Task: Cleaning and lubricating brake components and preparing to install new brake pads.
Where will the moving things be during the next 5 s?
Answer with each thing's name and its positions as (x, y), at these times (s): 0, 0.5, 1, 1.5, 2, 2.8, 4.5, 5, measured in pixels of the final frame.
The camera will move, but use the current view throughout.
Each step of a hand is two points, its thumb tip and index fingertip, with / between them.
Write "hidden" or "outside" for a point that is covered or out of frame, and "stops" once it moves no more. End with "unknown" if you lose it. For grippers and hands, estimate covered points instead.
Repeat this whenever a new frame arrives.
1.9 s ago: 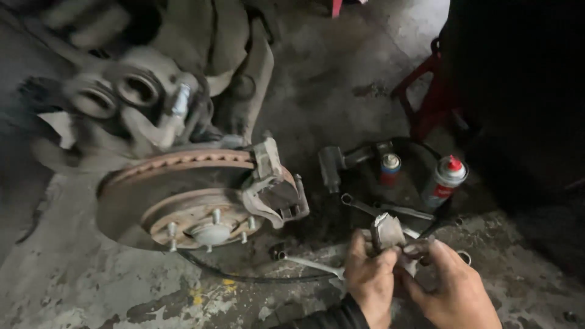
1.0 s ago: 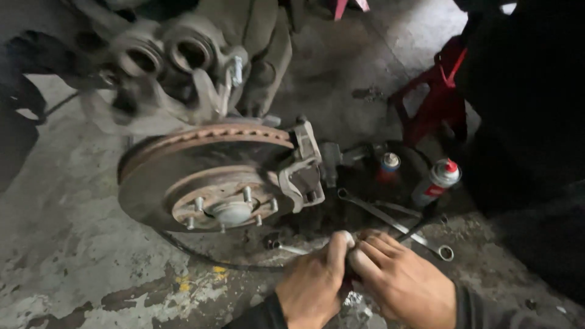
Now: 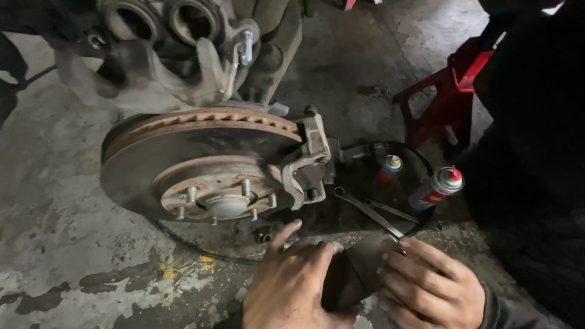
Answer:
dark brake pad: (358, 272) (334, 266) (375, 198) (336, 196) (329, 194) (326, 190) hidden hidden
left hand: (355, 320)/(335, 241) (336, 310)/(285, 209) (303, 282)/(286, 228) (291, 282)/(279, 243) (294, 287)/(282, 248) (293, 287)/(283, 248) unknown
right hand: (398, 300)/(391, 293) (363, 280)/(358, 260) (355, 207)/(366, 193) (330, 204)/(341, 192) (328, 205)/(337, 186) (329, 203)/(340, 182) (282, 217)/(293, 175) unknown

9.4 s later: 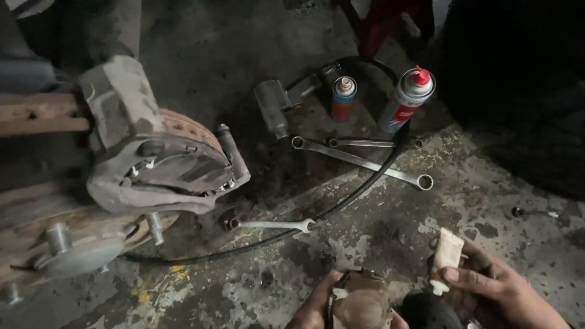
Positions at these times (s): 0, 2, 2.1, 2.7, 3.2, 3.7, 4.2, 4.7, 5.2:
brake pad with ring-marked metal shim: hidden hidden (329, 284) (333, 282) (316, 277) (314, 293) (321, 287) (331, 276) (313, 284)
small grease tube: (446, 260) (443, 273) (440, 266) (446, 272) (436, 276) (438, 272) stops
right hand: (452, 266)/(455, 247) (443, 277)/(443, 254) (443, 271)/(444, 244) (450, 273)/(452, 252) (439, 278)/(435, 254) (444, 276)/(441, 252) (447, 276)/(452, 254) (442, 275)/(441, 254) (444, 273)/(443, 250)

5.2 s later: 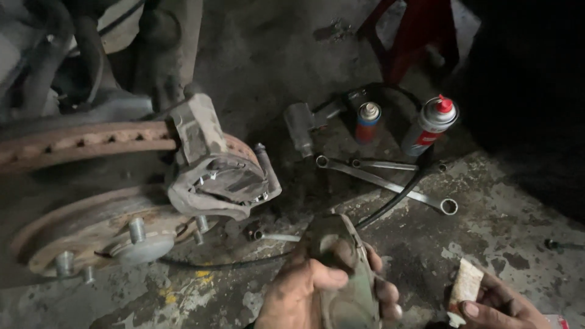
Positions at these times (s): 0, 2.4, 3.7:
brake pad with ring-marked metal shim: (344, 277) (367, 314) (332, 254)
small grease tube: (465, 291) outside outside
left hand: (334, 278)/(361, 249) outside (327, 238)/(363, 211)
right hand: (469, 299)/(468, 275) outside/(522, 282) outside/(582, 176)

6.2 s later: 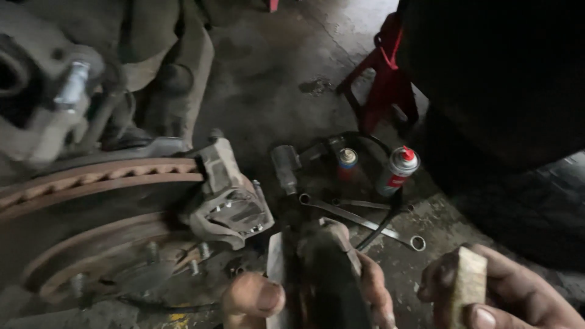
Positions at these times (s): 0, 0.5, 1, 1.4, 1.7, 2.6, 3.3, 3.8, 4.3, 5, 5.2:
brake pad with ring-marked metal shim: hidden hidden hidden (355, 282) (347, 281) (351, 282) (341, 276) (366, 270) (386, 256) stops
small grease tube: (469, 288) (478, 300) (475, 296) (466, 299) (454, 298) (413, 304) (406, 302) (446, 277) (527, 304) (526, 305) (513, 275)
right hand: (479, 303)/(453, 257) (496, 313)/(474, 264) (517, 310)/(480, 272) (477, 307)/(474, 270) (464, 310)/(456, 272) (425, 319)/(427, 277) (417, 321)/(417, 279) (439, 294)/(454, 249) (495, 309)/(519, 278) (499, 299)/(538, 277) (489, 282)/(516, 261)

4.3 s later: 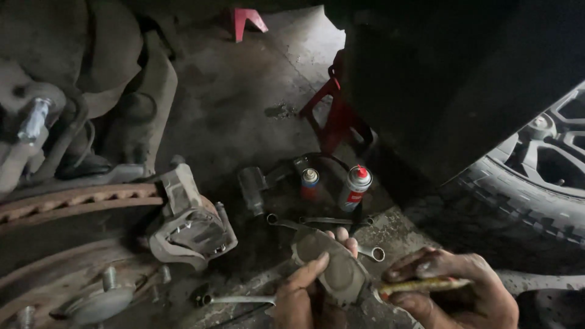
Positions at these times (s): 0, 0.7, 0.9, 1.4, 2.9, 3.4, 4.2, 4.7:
brake pad with ring-marked metal shim: (331, 266) (330, 268) (327, 267) (327, 270) (312, 264) stops
small grease tube: (424, 286) (416, 286) (414, 264) (410, 276) (411, 275) (415, 282) (406, 300) (398, 308)
left hand: (322, 252)/(331, 238) (319, 257)/(326, 235) (318, 257)/(327, 236) (317, 259)/(325, 235) (302, 255)/(313, 234) (300, 258)/(310, 234) (299, 257)/(302, 233) (301, 255)/(307, 234)
right hand: (403, 295)/(418, 265) (399, 285)/(421, 261) (398, 273)/(415, 252) (407, 269)/(410, 262) (392, 269)/(392, 248) (382, 273)/(393, 268) (390, 293)/(397, 284) (423, 292)/(408, 292)

